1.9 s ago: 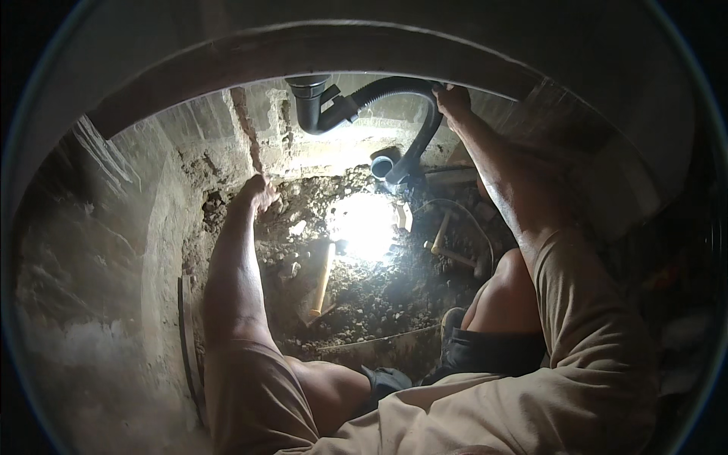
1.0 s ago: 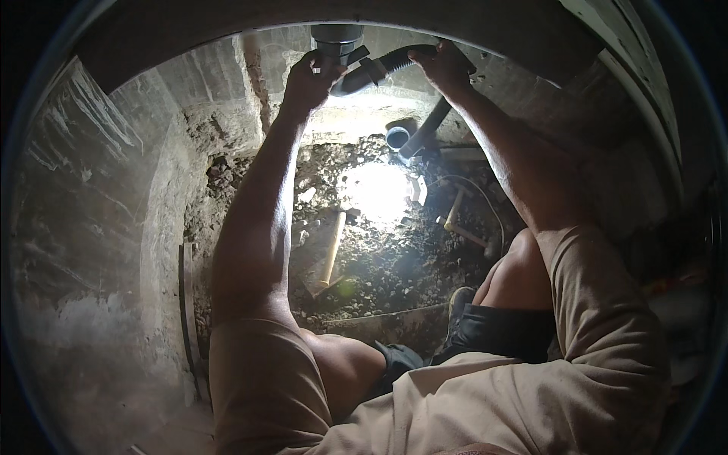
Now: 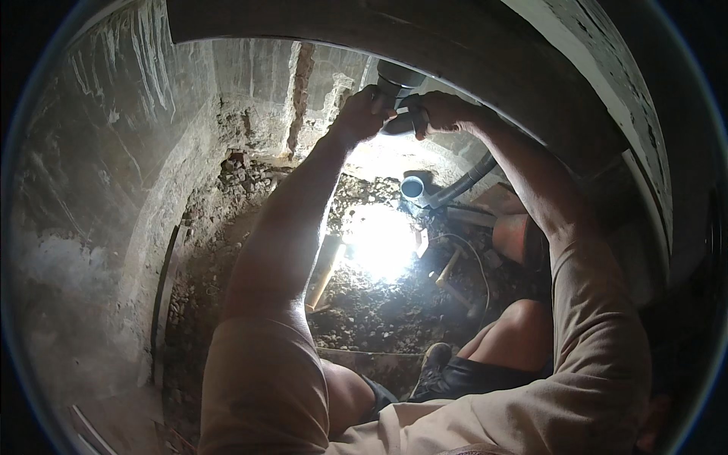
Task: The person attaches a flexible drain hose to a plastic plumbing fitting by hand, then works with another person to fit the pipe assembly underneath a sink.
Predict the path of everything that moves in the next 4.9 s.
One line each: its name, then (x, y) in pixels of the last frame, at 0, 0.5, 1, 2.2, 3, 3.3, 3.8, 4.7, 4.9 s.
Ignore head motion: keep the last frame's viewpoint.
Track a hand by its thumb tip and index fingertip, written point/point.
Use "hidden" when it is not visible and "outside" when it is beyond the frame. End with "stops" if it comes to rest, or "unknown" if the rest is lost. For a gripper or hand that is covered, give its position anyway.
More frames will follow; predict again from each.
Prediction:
gray corrugated flexible drain hose: (485, 165) (493, 163) (474, 158) (496, 156) (489, 130) (491, 134) (486, 141) (489, 108) (485, 111)
gray plastic sink trap fitting: (391, 111) (393, 112) (378, 120) (397, 114) (391, 120) stops
left hand: (394, 112)/(379, 91) (405, 117)/(384, 90) (394, 133)/(404, 136) (383, 111)/(387, 109) (376, 113)/(380, 112) (378, 110)/(384, 112) (380, 108)/(382, 114) (379, 108)/(383, 113) (373, 112)/(380, 115)
right hand: (425, 135)/(409, 116) (423, 132)/(407, 118) (404, 134)/(387, 110) (425, 147)/(408, 117) (414, 142)/(413, 115) (413, 125)/(419, 120) (414, 118)/(431, 127) (421, 144)/(432, 117) (412, 144)/(427, 121)

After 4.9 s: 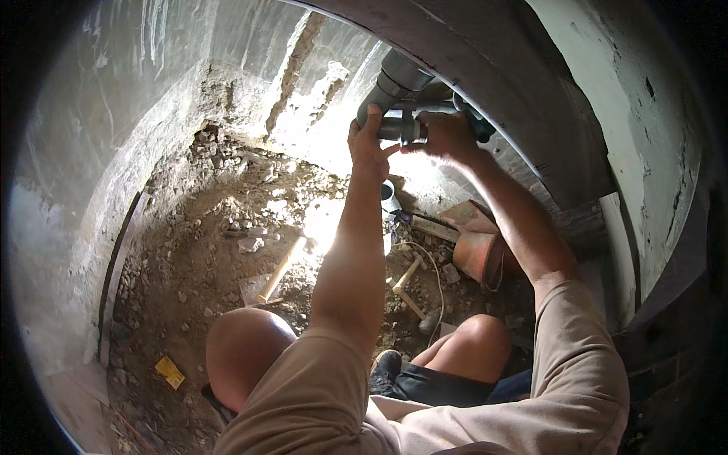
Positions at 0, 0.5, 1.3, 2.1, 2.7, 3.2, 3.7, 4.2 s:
gray corrugated flexible drain hose: (482, 129) (479, 124) (450, 138) (471, 145) (443, 178) (423, 144) (442, 126) (347, 136)
gray plastic sink trap fitting: (379, 115) (378, 116) (374, 118) (383, 114) (384, 107) (389, 99) (412, 91) (384, 101)
left hand: (370, 105)/(374, 110) (380, 105)/(385, 117) (402, 119)/(393, 122) (401, 134)/(375, 105) (404, 126)/(370, 108) (403, 117)/(371, 103) (423, 105)/(393, 93) (394, 116)/(367, 99)
right hand: (401, 145)/(421, 126) (417, 145)/(427, 126) (432, 139)/(429, 110) (465, 125)/(480, 144) (437, 158)/(439, 172) (425, 127)/(425, 135) (418, 133)/(436, 133) (401, 103)/(373, 102)

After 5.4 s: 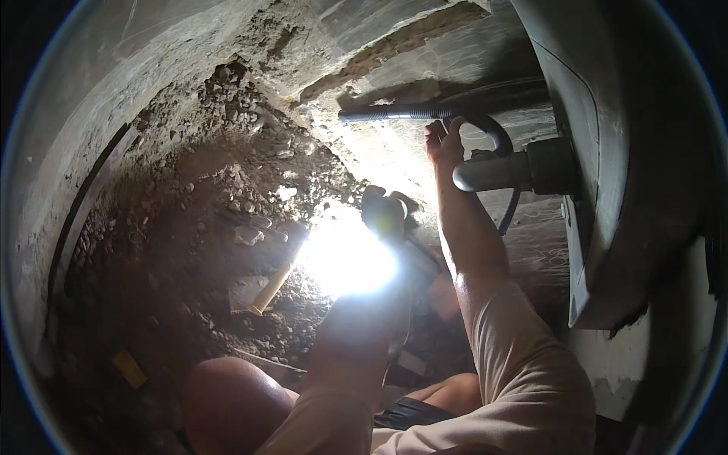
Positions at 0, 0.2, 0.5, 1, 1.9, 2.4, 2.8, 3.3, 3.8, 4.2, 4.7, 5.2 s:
gray corrugated flexible drain hose: (444, 113) (435, 115) (432, 119) (399, 145) stops
left hand: (385, 198)/(385, 192) (372, 202)/(369, 196) (376, 207)/(374, 205) (385, 202)/(381, 203) (432, 168)/(430, 135) (259, 141)/(241, 133) (237, 156)/(223, 178) (243, 195)/(233, 196) (214, 196)/(201, 197) (215, 193)/(204, 194) (381, 147)/(373, 142) (461, 182)/(454, 146)
right hand: (461, 120)/(443, 120) (448, 118)/(432, 124) (449, 120)/(430, 130) (421, 182)/(414, 193) (439, 237)/(434, 237) (417, 231)/(416, 232) (413, 221)/(414, 221) (419, 224)/(418, 232) (421, 223)/(422, 229) (412, 220)/(413, 218) (451, 189)/(434, 180) (483, 148)/(468, 136)

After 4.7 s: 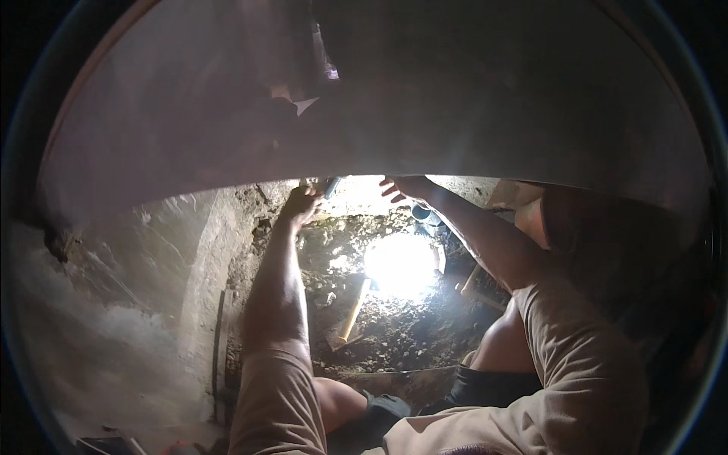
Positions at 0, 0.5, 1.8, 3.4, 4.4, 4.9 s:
gray corrugated flexible drain hose: (332, 185) (332, 185) (338, 142) (332, 145) (327, 145) (331, 150)
gray plastic sink trap fitting: hidden (347, 153) (366, 146) (364, 149) (359, 149) (353, 151)
left hand: (325, 196)/(321, 197) (372, 164)/(351, 152) (352, 150)/(366, 155) (339, 211)/(339, 213) (340, 205)/(338, 209) (334, 208)/(332, 211)
right hand: (383, 170)/(383, 173) (377, 125)/(371, 128) (378, 124)/(385, 125) (378, 118)/(374, 120) (387, 113)/(384, 118) (382, 140)/(379, 139)

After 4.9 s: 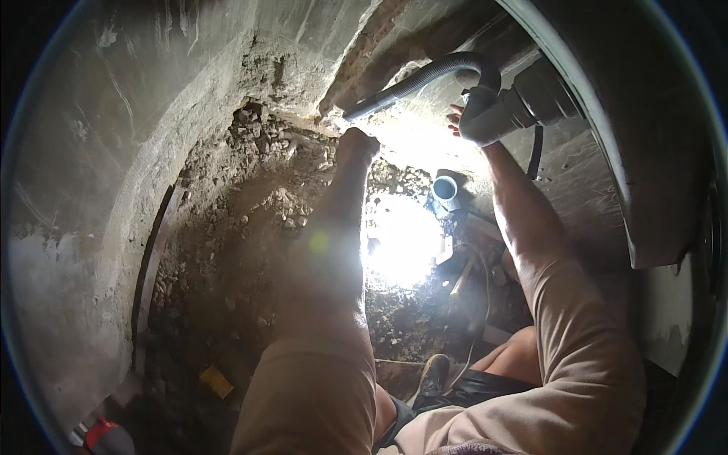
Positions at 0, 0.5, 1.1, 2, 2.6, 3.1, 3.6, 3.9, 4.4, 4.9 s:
left hand: (372, 142)/(363, 142) (370, 134)/(359, 129) (370, 121)/(364, 128) (348, 134)/(342, 136) (364, 136)/(356, 144) (385, 113)/(375, 109) (378, 132)/(367, 120) (369, 135)/(359, 127) (367, 142)/(356, 133) (370, 134)/(358, 135)
right hand: (466, 105)/(459, 99) (463, 258)/(461, 247) (506, 288)/(505, 283) (484, 290)/(483, 277) (489, 286)/(489, 279) (504, 286)/(504, 283) (496, 282)/(497, 280) (494, 280)/(495, 274) (496, 283)/(497, 279) (498, 282)/(499, 281)

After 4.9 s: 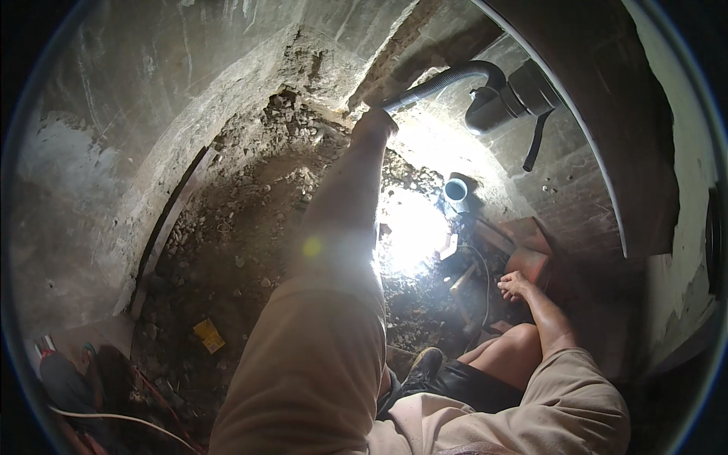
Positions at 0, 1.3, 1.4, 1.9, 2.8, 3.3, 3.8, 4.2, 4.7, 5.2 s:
gray corrugated flexible drain hose: (440, 80) (437, 83) (436, 82) (435, 84) (439, 84) (441, 84) (433, 94) (434, 86) (427, 84) (434, 92)
left hand: (388, 127)/(377, 127) (410, 134)/(405, 129) (409, 139)/(404, 135) (414, 142)/(408, 138) (415, 144)/(410, 141) (417, 146)/(411, 141) (411, 150)/(405, 144) (413, 150)/(407, 145) (441, 115)/(439, 127) (475, 91)/(492, 110)
right hand: (499, 284)/(499, 284) (513, 88)/(494, 80) (510, 79)/(491, 75) (509, 73)/(489, 79) (496, 64)/(488, 77) (492, 64)/(480, 67) (481, 63)/(473, 67) (496, 63)/(483, 75) (495, 66)/(479, 79) (497, 72)/(489, 89)

